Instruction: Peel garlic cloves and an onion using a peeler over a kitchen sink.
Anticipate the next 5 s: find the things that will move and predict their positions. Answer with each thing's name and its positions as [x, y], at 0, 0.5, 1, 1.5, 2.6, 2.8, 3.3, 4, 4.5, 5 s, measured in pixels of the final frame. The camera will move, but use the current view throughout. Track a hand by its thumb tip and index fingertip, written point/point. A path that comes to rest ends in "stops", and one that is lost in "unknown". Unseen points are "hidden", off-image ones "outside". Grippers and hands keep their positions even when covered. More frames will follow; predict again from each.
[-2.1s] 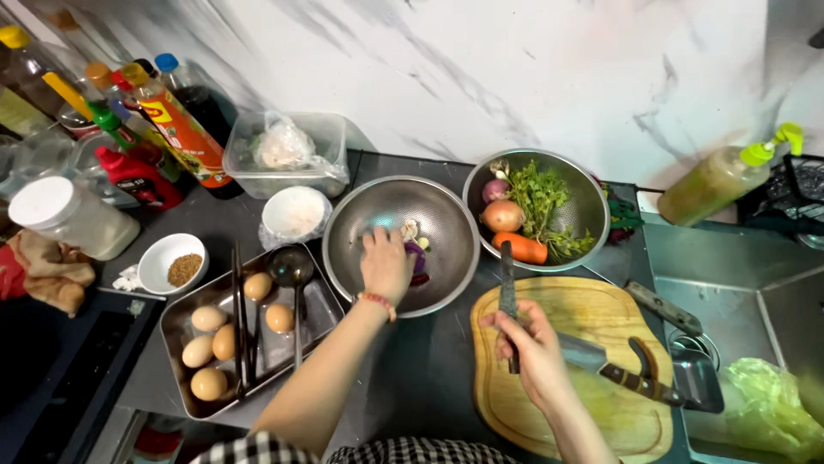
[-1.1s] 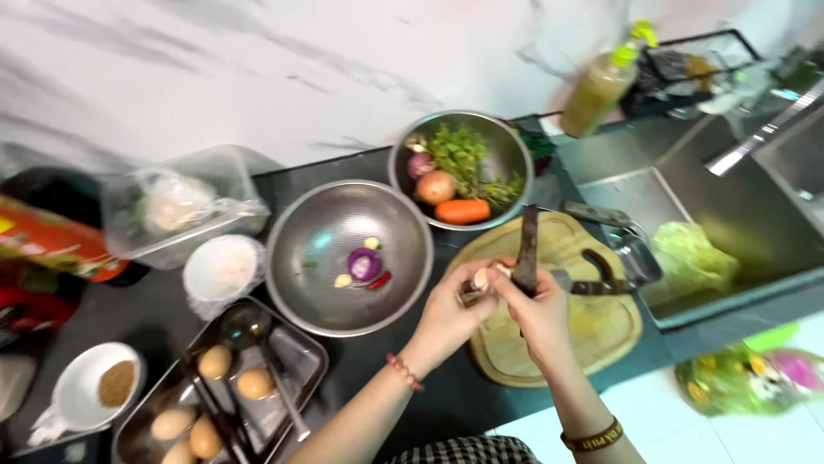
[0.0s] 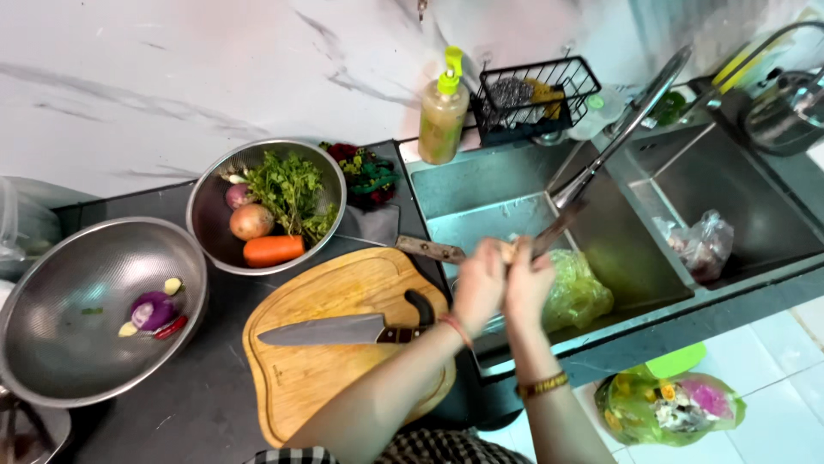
small dark peeling knife: [547, 237] [547, 238] [511, 264] [528, 275] [532, 267] [530, 262] [525, 272] [524, 266] [554, 276] [511, 261]
garlic cloves: [509, 250] [510, 244] [478, 260] [478, 261] [517, 250] [512, 246] [501, 249] [484, 253] [503, 242] [483, 267]
left hand: [496, 247]/[501, 247] [510, 249]/[509, 247] [496, 255]/[494, 245] [505, 256]/[501, 249] [514, 251]/[516, 244] [503, 240]/[507, 230] [501, 242]/[503, 230] [513, 251]/[514, 239] [502, 246]/[506, 237] [492, 247]/[499, 251]
right hand: [520, 237]/[513, 246] [515, 233]/[512, 244] [510, 277]/[517, 244] [515, 273]/[511, 247] [538, 251]/[526, 269] [537, 250]/[522, 253] [520, 257]/[514, 232] [529, 257]/[515, 245] [551, 254]/[546, 230] [517, 276]/[510, 242]

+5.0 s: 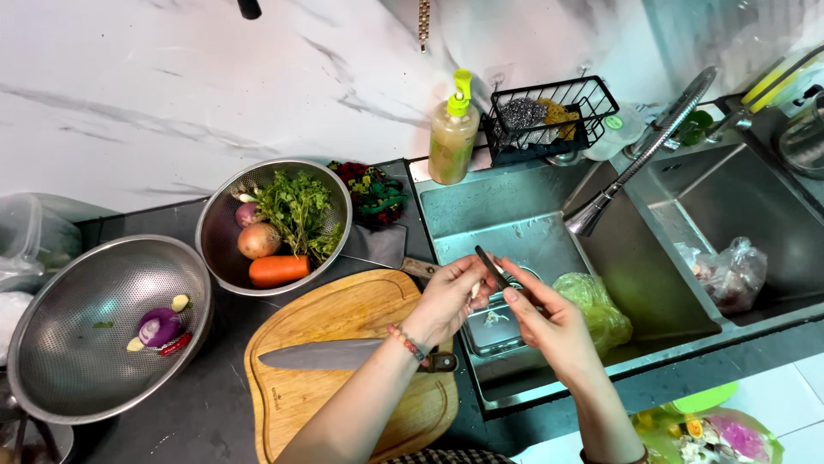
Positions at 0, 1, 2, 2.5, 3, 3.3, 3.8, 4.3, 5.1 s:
small dark peeling knife: [503, 281] [522, 284] [499, 272] [546, 302] [511, 281] [526, 291] [530, 295] [543, 306] [506, 282]
garlic cloves: [476, 286] [490, 284] [485, 295] [486, 303] [482, 285] [475, 281] [475, 285] stops
single garlic clove: [492, 267] [495, 271] [499, 272] [511, 285] [501, 276] [508, 276] [512, 276] [492, 264] [498, 265]
left hand: [487, 265]/[494, 270] [500, 283]/[509, 271] [495, 274]/[491, 270] [510, 285]/[517, 277] [503, 280]/[500, 273] [507, 282]/[507, 274] [509, 290]/[515, 266] [487, 264]/[493, 259] [490, 265]/[494, 262]
right hand: [508, 297]/[503, 261] [527, 283]/[511, 274] [510, 292]/[509, 269] [547, 273]/[531, 262] [515, 295]/[508, 268] [519, 287]/[512, 270] [533, 281]/[515, 281] [530, 284]/[540, 247] [510, 300]/[509, 265]

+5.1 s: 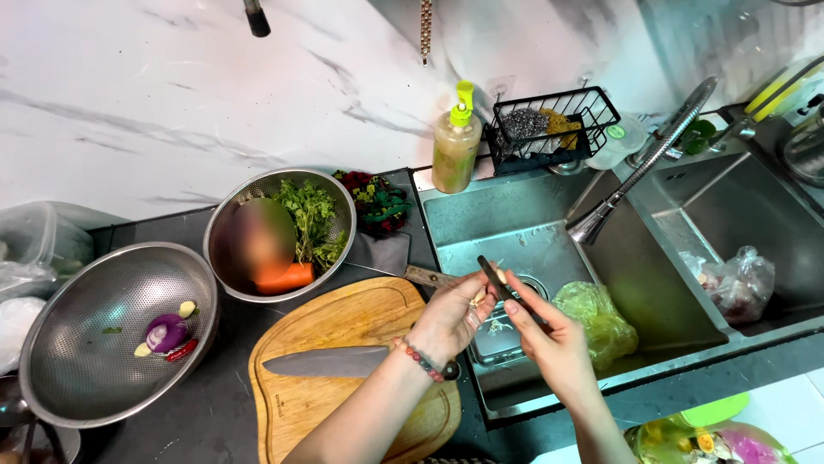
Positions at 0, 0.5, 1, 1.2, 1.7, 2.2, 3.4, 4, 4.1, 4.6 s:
small dark peeling knife: [507, 291] [503, 291] [520, 302] [522, 305] [545, 297] [528, 301] [460, 307] [452, 300] [453, 299] [460, 295]
garlic cloves: [479, 296] [478, 295] [487, 284] [466, 284] [468, 289] [445, 312] [402, 299] [419, 317] stops
single garlic clove: [500, 275] [494, 273] [503, 279] [502, 275] [504, 281] [470, 277] [436, 279] [441, 275] [443, 277] [450, 285]
left hand: [491, 274]/[495, 271] [487, 277]/[481, 274] [495, 276]/[496, 267] [501, 283]/[502, 271] [506, 296]/[507, 273] [465, 283]/[472, 263] [435, 291]/[432, 270] [431, 286]/[436, 267] [437, 287]/[439, 273] [441, 288]/[446, 274]
right hand: [511, 309]/[510, 275] [507, 308]/[504, 277] [525, 296]/[510, 289] [526, 298]/[509, 285] [547, 289]/[531, 267] [528, 277]/[520, 300] [448, 308]/[441, 275] [451, 316]/[447, 273] [451, 315]/[447, 275] [460, 310]/[453, 276]

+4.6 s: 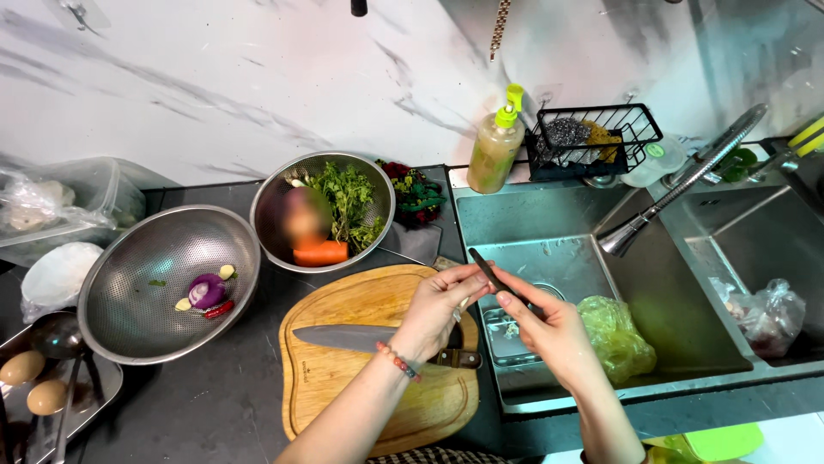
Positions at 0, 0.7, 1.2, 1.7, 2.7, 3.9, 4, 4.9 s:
small dark peeling knife: [502, 286] [520, 303] [532, 308] [507, 284] [522, 306] [530, 288] [523, 289] [523, 286]
garlic cloves: [460, 307] [463, 305] [464, 303] [458, 285] [453, 274] [458, 295] [452, 281] [464, 299]
single garlic clove: [491, 277] [496, 276] [494, 273] [497, 276] [493, 267] [481, 258] stops
left hand: [483, 279]/[487, 267] [489, 278]/[496, 264] [485, 276]/[496, 264] [491, 279]/[491, 271] [487, 268]/[485, 264] [478, 271]/[479, 247] [485, 276]/[485, 253] [476, 267]/[481, 254]
right hand: [501, 300]/[496, 268] [513, 292]/[501, 268] [526, 289]/[519, 263] [509, 296]/[501, 263] [512, 291]/[502, 264] [528, 285]/[514, 256] [520, 286]/[514, 250] [524, 279]/[516, 255]

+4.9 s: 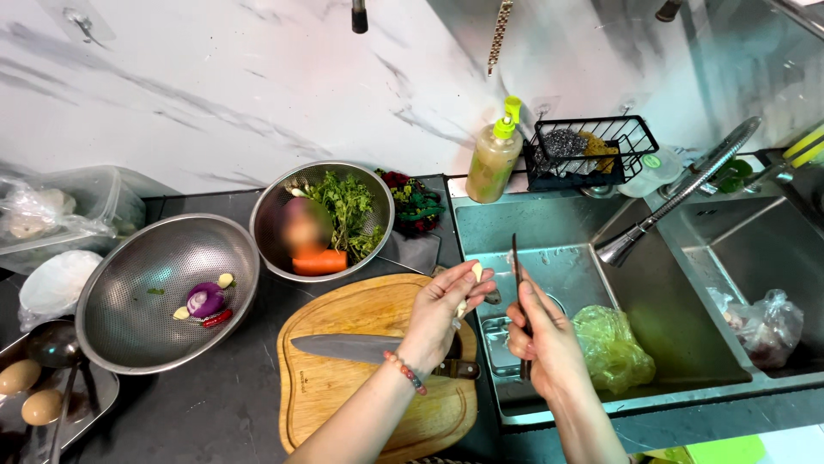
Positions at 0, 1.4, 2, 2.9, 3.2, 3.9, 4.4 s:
small dark peeling knife: [520, 296] [500, 298] [503, 304] [519, 304] [518, 301] [558, 307] [539, 310]
garlic cloves: [461, 309] [176, 301] [389, 291] [496, 279] [504, 284] [504, 297] [513, 292]
single garlic clove: [476, 271] hidden [166, 329] stops
left hand: [473, 277]/[478, 264] [186, 282]/[191, 281] [410, 300]/[396, 275] [499, 280]/[504, 269] [501, 281]/[504, 267] [499, 282]/[504, 264] [506, 281]/[514, 296]
right hand: [521, 289]/[513, 265] [487, 275]/[489, 287] [475, 287]/[477, 284] [518, 308]/[515, 276] [519, 300]/[515, 276] [562, 279]/[542, 279] [513, 294]/[509, 281]

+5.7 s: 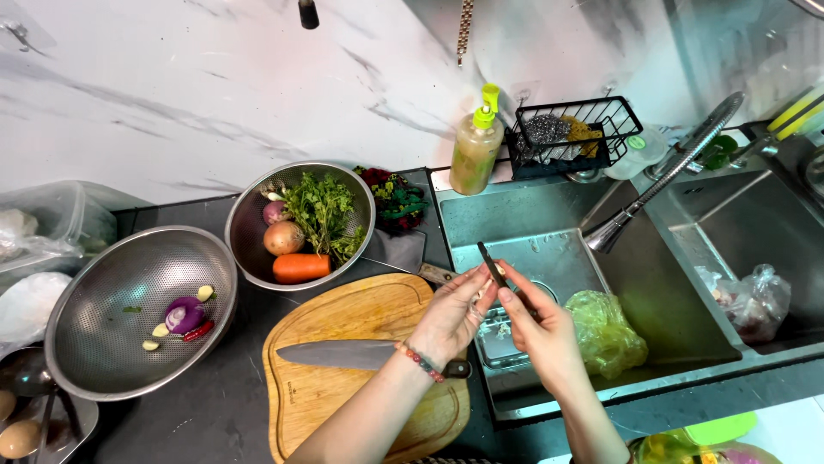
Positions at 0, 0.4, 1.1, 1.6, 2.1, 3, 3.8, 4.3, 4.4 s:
small dark peeling knife: [501, 280] [502, 272] [547, 305] [553, 281] [503, 286] [489, 298] [578, 259] [601, 240] [581, 253]
garlic cloves: [493, 273] [495, 268] [518, 278] [502, 289] [497, 270] [479, 273] [557, 247] [545, 241] [534, 246]
left hand: [485, 275]/[487, 268] [487, 265]/[487, 261] [525, 288]/[522, 275] [504, 296]/[502, 276] [492, 282]/[485, 262] [478, 286]/[474, 264] [566, 254]/[549, 240] [559, 251]/[540, 238] [550, 259]/[531, 241]
right hand: [503, 296]/[500, 264] [506, 280]/[507, 265] [547, 287]/[544, 312] [553, 266]/[551, 275] [503, 297]/[505, 271] [485, 314]/[492, 286] [579, 253]/[567, 239] [603, 239]/[593, 222] [582, 256]/[574, 228]

